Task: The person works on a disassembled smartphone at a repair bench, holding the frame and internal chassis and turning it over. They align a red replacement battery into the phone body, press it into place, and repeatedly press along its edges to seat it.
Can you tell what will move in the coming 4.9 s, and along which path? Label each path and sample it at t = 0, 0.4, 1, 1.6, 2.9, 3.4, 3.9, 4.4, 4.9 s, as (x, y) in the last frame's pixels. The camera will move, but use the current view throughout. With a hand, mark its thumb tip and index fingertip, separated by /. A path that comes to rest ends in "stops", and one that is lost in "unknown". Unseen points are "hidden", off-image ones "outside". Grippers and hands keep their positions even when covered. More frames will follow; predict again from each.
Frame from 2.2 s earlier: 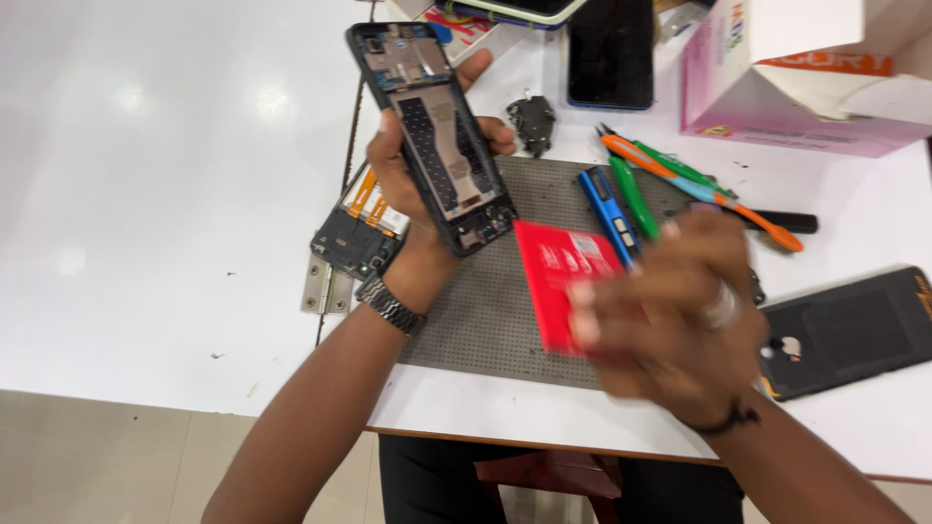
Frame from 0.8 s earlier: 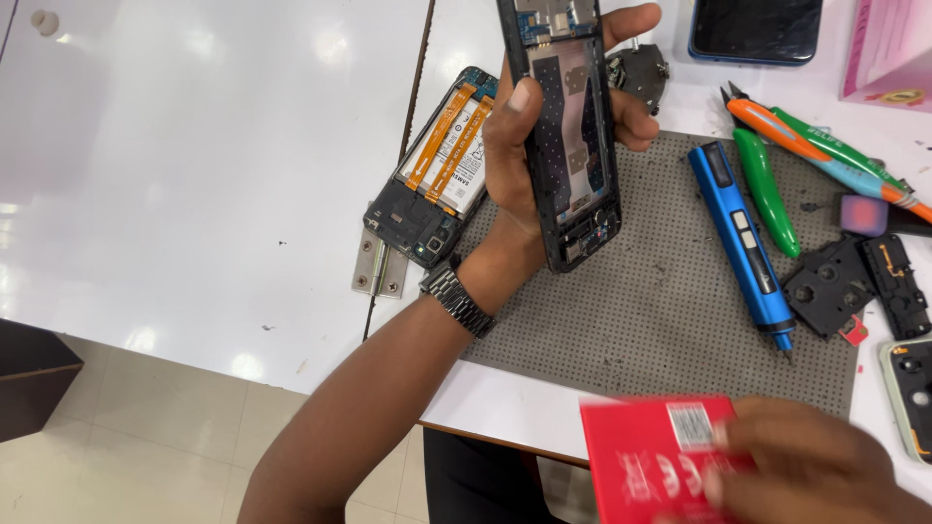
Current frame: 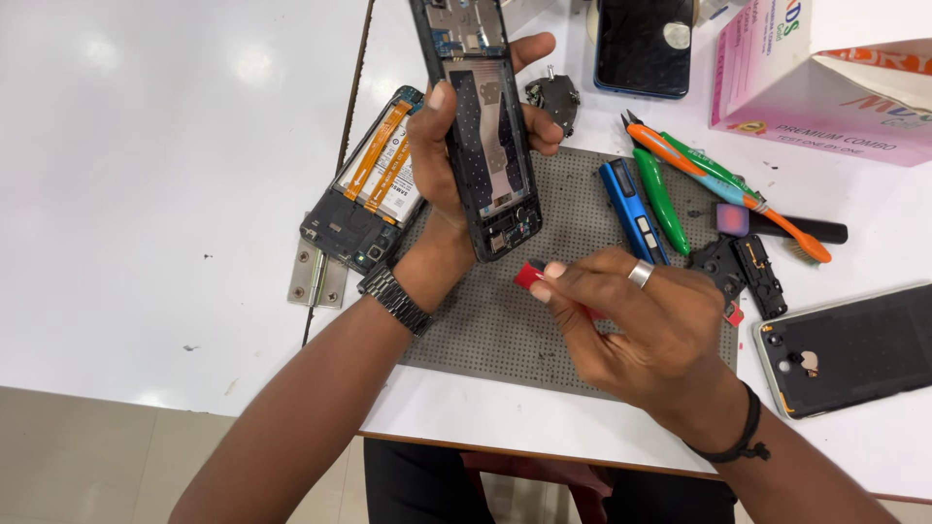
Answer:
black smartphone chassis: (479, 119) (474, 115) (466, 116) (484, 122) (500, 131) (511, 144) (528, 138) (546, 160) (536, 179)
red itel battery: (558, 287) (519, 276) (558, 283) (544, 283) (637, 202) (551, 219) (546, 215) (548, 198) (548, 208)
left hand: (433, 91)/(518, 54) (425, 89)/(516, 47) (413, 86)/(510, 42) (434, 96)/(535, 56) (465, 107)/(549, 59) (468, 124)/(571, 78) (473, 129)/(582, 96) (497, 140)/(610, 106) (479, 158)/(577, 161)
right hand: (536, 283)/(560, 281) (545, 282)/(523, 267) (519, 285)/(564, 233) (521, 291)/(508, 244) (668, 175)/(658, 119) (561, 303)/(572, 137) (552, 320)/(572, 141) (523, 296)/(583, 128) (527, 303)/(589, 140)

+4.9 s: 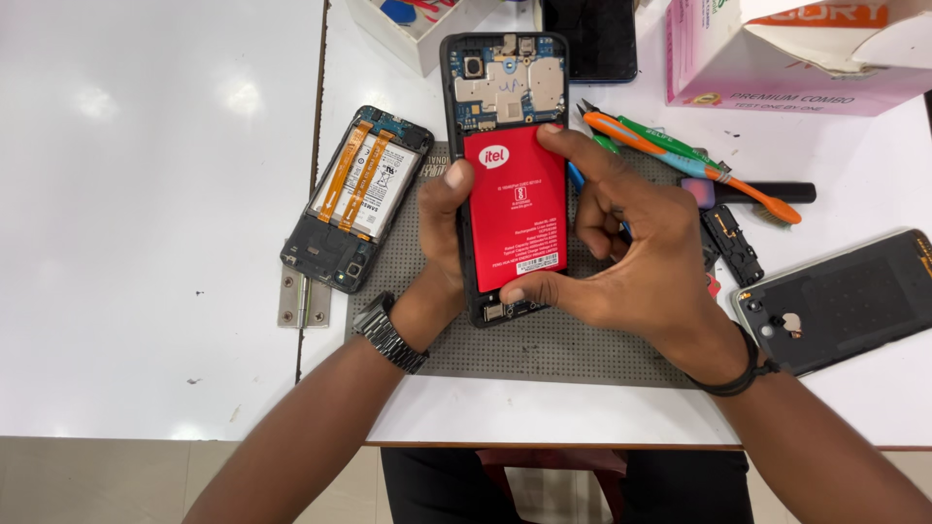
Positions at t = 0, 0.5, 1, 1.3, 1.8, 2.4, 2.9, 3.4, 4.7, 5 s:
black smartphone chassis: (508, 178) (493, 164) (520, 165) (507, 147) (458, 118) (455, 124) (458, 124) (465, 124) (432, 213) (439, 248)
red itel battery: (518, 205) (502, 199) (530, 199) (523, 175) (477, 141) (477, 148) (480, 149) (493, 153) (461, 202) (460, 233)
left hand: (447, 165)/(549, 154) (436, 186)/(538, 130) (493, 185)/(538, 142) (494, 159)/(500, 134) (433, 138)/(433, 112) (433, 151)/(436, 117) (435, 154)/(433, 108) (449, 164)/(438, 113) (526, 255)/(493, 155) (516, 228)/(498, 178)
right hand: (511, 300)/(550, 134) (495, 293)/(530, 129) (534, 246)/(586, 174) (545, 219)/(584, 146) (567, 218)/(530, 181) (557, 231)/(539, 189) (566, 224)/(533, 193) (574, 221)/(539, 174) (572, 187)/(566, 157) (557, 189)/(548, 166)

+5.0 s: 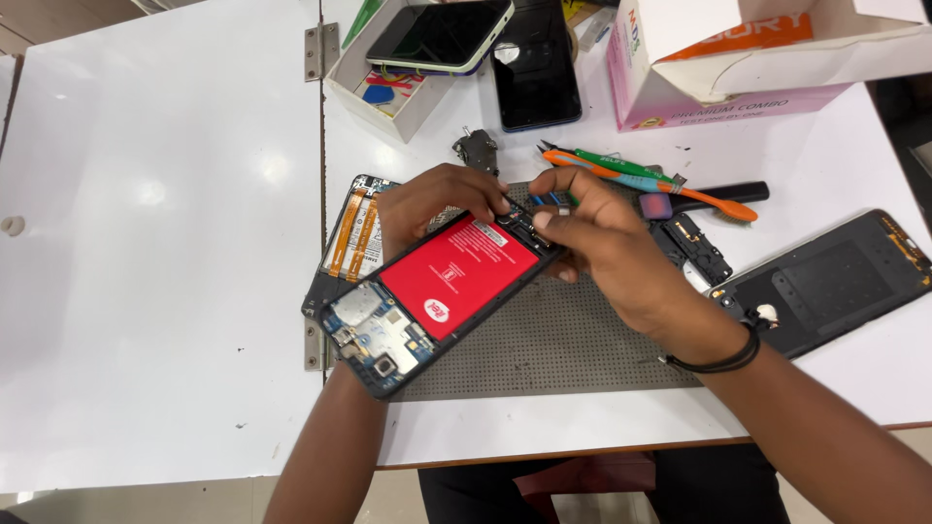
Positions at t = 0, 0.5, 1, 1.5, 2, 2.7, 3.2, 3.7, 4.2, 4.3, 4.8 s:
black smartphone chassis: (441, 287) (486, 297) (510, 282) (498, 263) (476, 279) (503, 274) (491, 245) (511, 267) (508, 277) (502, 277) (512, 273)
red itel battery: (459, 271) (500, 278) (522, 260) (513, 249) (489, 258) (507, 256) hidden hidden hidden hidden hidden
left hand: (506, 260)/(482, 219) (511, 228)/(525, 203) (528, 225)/(539, 200) (523, 236)/(539, 216) (524, 252)/(533, 204) (548, 274)/(544, 246) (528, 301)/(534, 256) (527, 349)/(548, 316) (541, 373)/(548, 337) stops
right hand: (543, 219)/(533, 199) (555, 201)/(544, 181) (568, 188)/(560, 170) (557, 194)/(551, 186) (514, 344)/(509, 285) (516, 298)/(540, 273) (497, 304)/(504, 231) (505, 362)/(509, 222) (512, 347)/(510, 251) (509, 345)/(506, 254) (557, 300)/(524, 236)

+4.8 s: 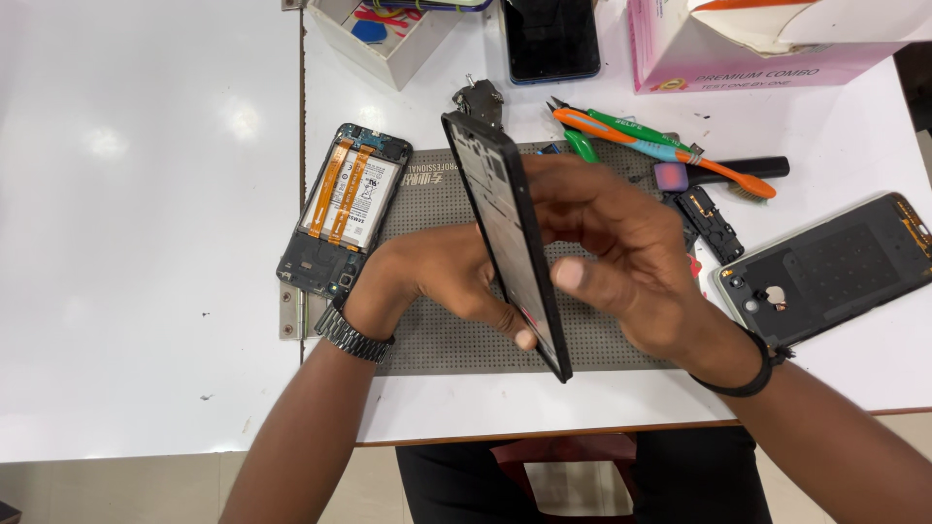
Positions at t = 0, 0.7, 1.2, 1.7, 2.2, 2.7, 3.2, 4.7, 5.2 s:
black smartphone chassis: (508, 242) (534, 225) (531, 224) (532, 228) (532, 230) (534, 230) (542, 224) (599, 274) (606, 120)
left hand: (524, 347)/(538, 307) (537, 345)/(561, 296) (538, 339)/(554, 296) (541, 341)/(555, 292) (542, 344)/(558, 293) (540, 339)/(555, 298) (543, 339)/(553, 315) (489, 395)/(535, 383) (406, 135)/(501, 79)
right hand: (563, 272)/(527, 201) (604, 237)/(576, 197) (595, 239)/(583, 196) (592, 244)/(593, 203) (594, 246)/(586, 203) (593, 248)/(587, 202) (603, 243)/(593, 194) (655, 227)/(660, 134) (704, 93)/(740, 74)

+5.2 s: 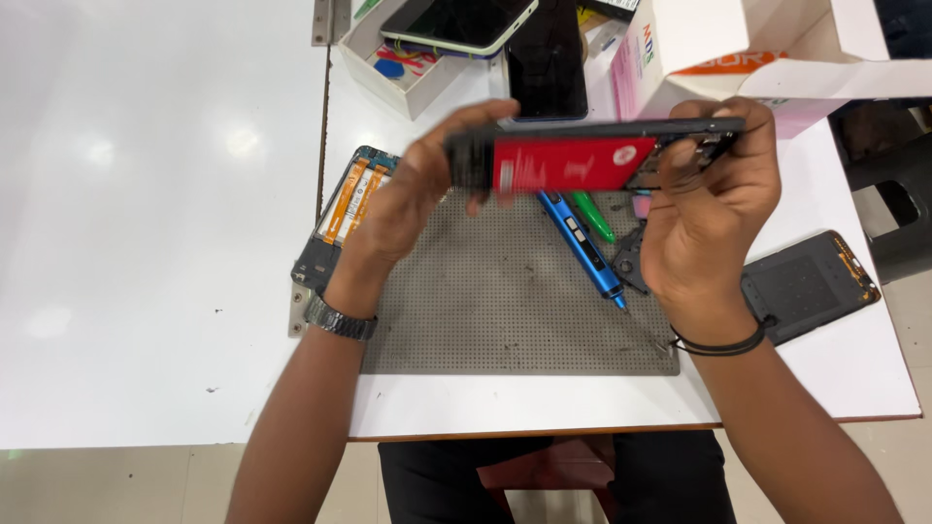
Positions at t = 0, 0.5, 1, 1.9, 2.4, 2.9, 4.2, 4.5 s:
black smartphone chassis: (594, 157) (529, 150) (529, 155) (514, 155) (507, 163) (494, 167) stops
red itel battery: (571, 164) (508, 149) (513, 152) (499, 153) (496, 163) (490, 169) stops
left hand: (424, 159)/(505, 117) (423, 109)/(419, 95) (433, 113)/(436, 94) (429, 112)/(439, 91) (437, 123)/(445, 107) (429, 130)/(436, 114) (419, 132)/(421, 116) (421, 129)/(424, 113)
right hand: (676, 141)/(705, 127) (601, 175)/(647, 153) (582, 162)/(598, 126) (558, 178)/(574, 141) (567, 185)/(571, 150) (558, 190)/(578, 174) (549, 201)/(543, 175) (551, 199)/(544, 171)

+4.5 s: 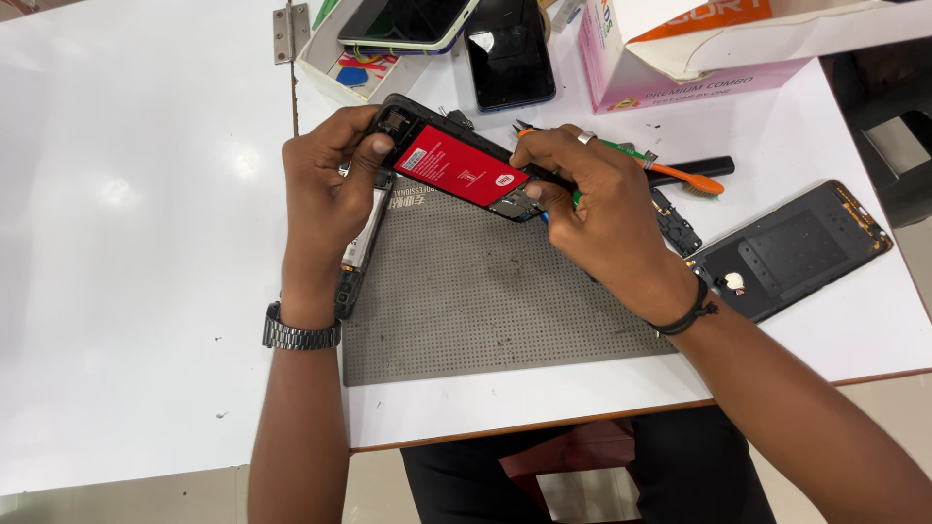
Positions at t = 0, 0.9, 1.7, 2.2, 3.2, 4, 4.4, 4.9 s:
left hand: (392, 132)/(394, 115) (409, 126)/(412, 105) (401, 128)/(401, 108) stops
right hand: (535, 184)/(522, 157) (551, 174)/(540, 152) (536, 177)/(526, 150) stops

